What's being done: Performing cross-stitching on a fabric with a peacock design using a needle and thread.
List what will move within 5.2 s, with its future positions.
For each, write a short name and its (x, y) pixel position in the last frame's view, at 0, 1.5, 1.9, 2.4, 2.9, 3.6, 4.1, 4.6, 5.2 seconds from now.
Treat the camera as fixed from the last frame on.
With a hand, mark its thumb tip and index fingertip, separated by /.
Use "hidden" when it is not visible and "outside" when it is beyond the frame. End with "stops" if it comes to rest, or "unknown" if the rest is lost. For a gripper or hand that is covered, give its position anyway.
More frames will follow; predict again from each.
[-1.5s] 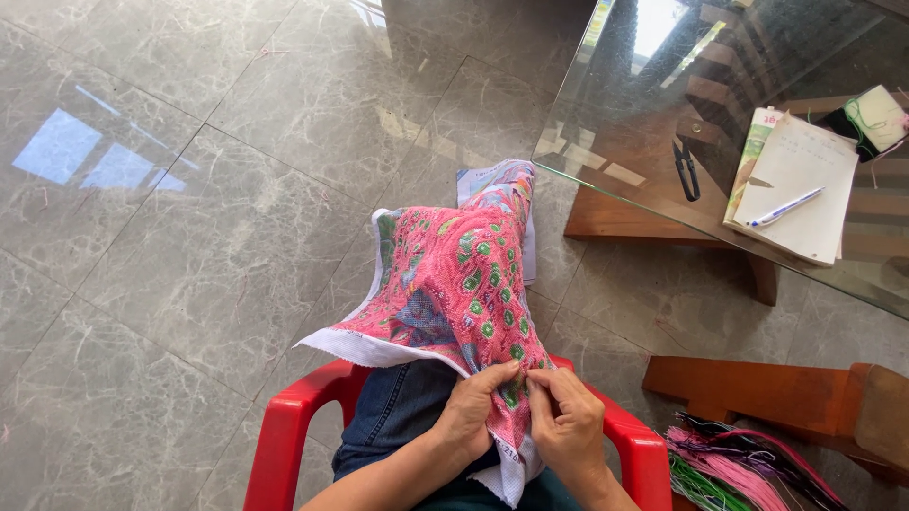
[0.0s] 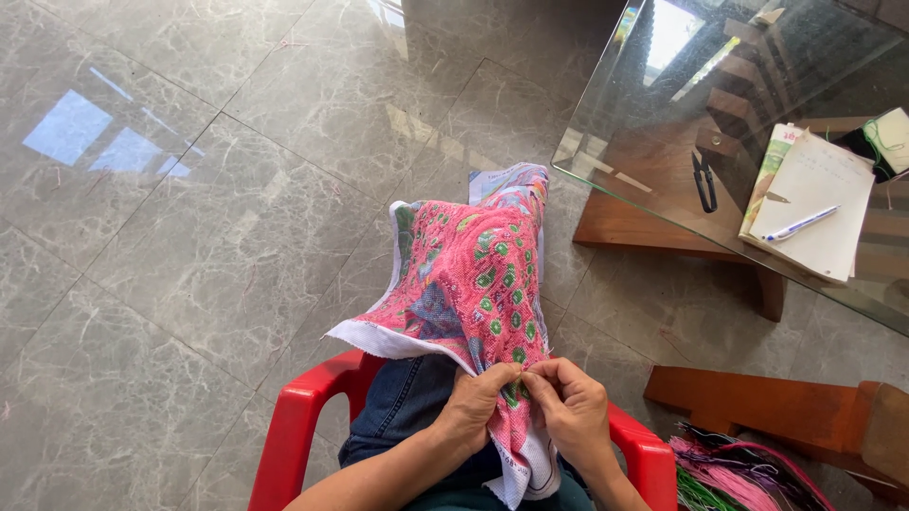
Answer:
pink peacock cross-stitch fabric: (472, 288) (464, 291) (468, 293) (465, 295) (467, 296) (468, 291) (466, 285) (459, 281) (452, 280)
needle with pink thread: (521, 372) (504, 364) (534, 334) (637, 364) (723, 388) (528, 419) (527, 357) (498, 368) (483, 365)
left hand: (522, 369)/(510, 369) (504, 393)/(509, 360) (496, 398)/(505, 364) (484, 400)/(494, 349) (491, 408)/(502, 356) (508, 380)/(508, 368) (508, 366)/(506, 339) (486, 370)/(485, 329) (471, 368)/(479, 340)
right hand: (527, 377)/(525, 383) (511, 370)/(505, 352) (556, 280)/(553, 295) unknown

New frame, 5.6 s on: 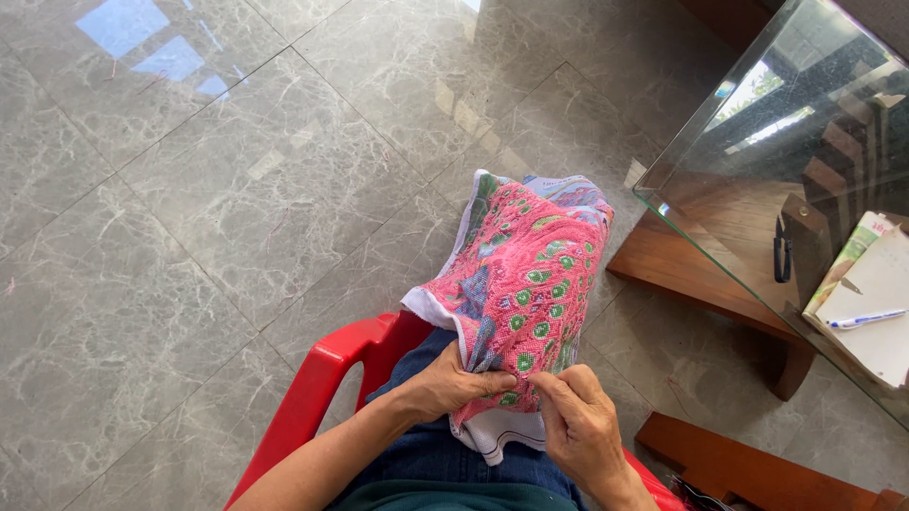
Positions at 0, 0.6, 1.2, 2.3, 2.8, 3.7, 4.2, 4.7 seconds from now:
pink peacock cross-stitch fabric: (517, 284) (518, 285) (518, 286) (519, 297) (521, 299) (531, 299) stops
needle with pink thread: (527, 378) (528, 376) (539, 382) hidden hidden (601, 419) (592, 405) (591, 407)
left hand: (518, 380)/(528, 345) (522, 379)/(532, 348) (528, 400)/(531, 334) (554, 411)/(548, 365) (556, 406)/(550, 362) (577, 408)/(574, 384) (574, 411)/(573, 381) (579, 411)/(581, 388)

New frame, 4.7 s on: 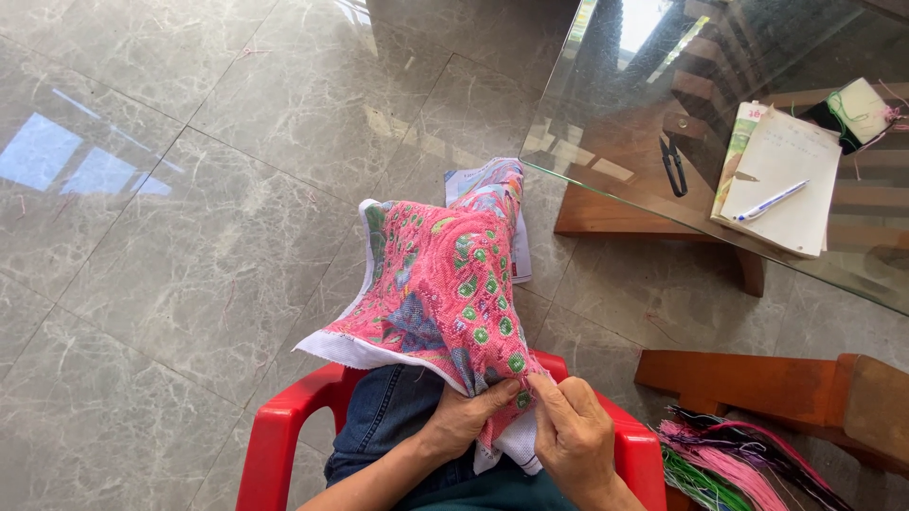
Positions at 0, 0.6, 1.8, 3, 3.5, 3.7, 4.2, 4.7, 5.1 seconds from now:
pink peacock cross-stitch fabric: (447, 294) (451, 295) (447, 293) (433, 296) (431, 293) (434, 290) (435, 295) stops
needle with pink thread: (527, 375) (531, 368) (511, 375) (495, 350) (544, 340) (562, 337) (607, 327) (457, 365) (448, 360)
left hand: (519, 382)/(517, 359) (520, 366)/(509, 348) (513, 372)/(511, 372) (482, 392)/(475, 370) (427, 403)/(441, 360) (427, 402)/(438, 364) (447, 385)/(447, 338) (455, 378)/(451, 334) (459, 393)/(453, 335)
right hand: (541, 390)/(534, 371) (538, 378)/(536, 367) (521, 383)/(519, 380) (503, 349)/(501, 355) unknown

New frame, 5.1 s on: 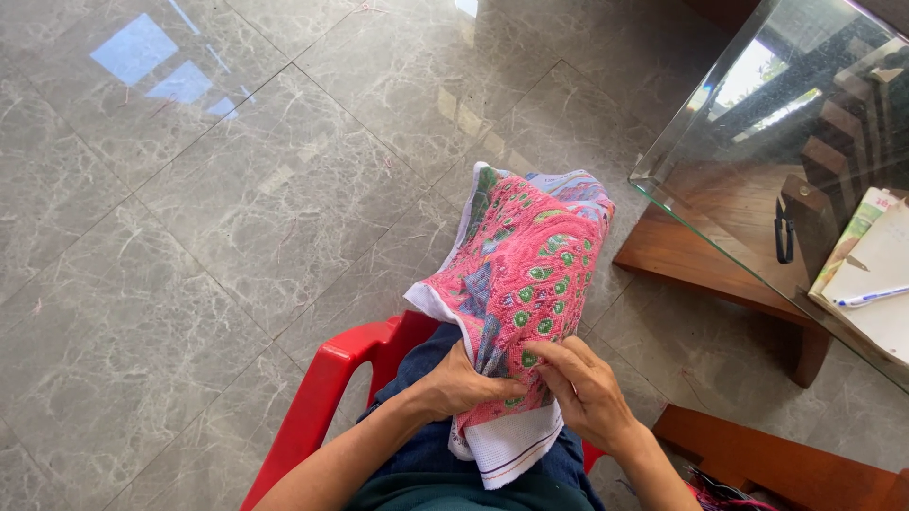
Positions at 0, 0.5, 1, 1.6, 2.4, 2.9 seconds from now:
needle with pink thread: (523, 355) (527, 365) (571, 385) (571, 388) (575, 386) (579, 383)
left hand: (527, 389)/(529, 332) (528, 393)/(523, 338) (552, 394)/(551, 364) (564, 393)/(551, 357) (582, 389)/(565, 359) (581, 386)/(563, 374)
right hand: (543, 368)/(527, 344) (536, 368)/(534, 367) (580, 396)/(571, 387) (574, 401)/(578, 384) (582, 399)/(582, 384) (586, 393)/(581, 382)

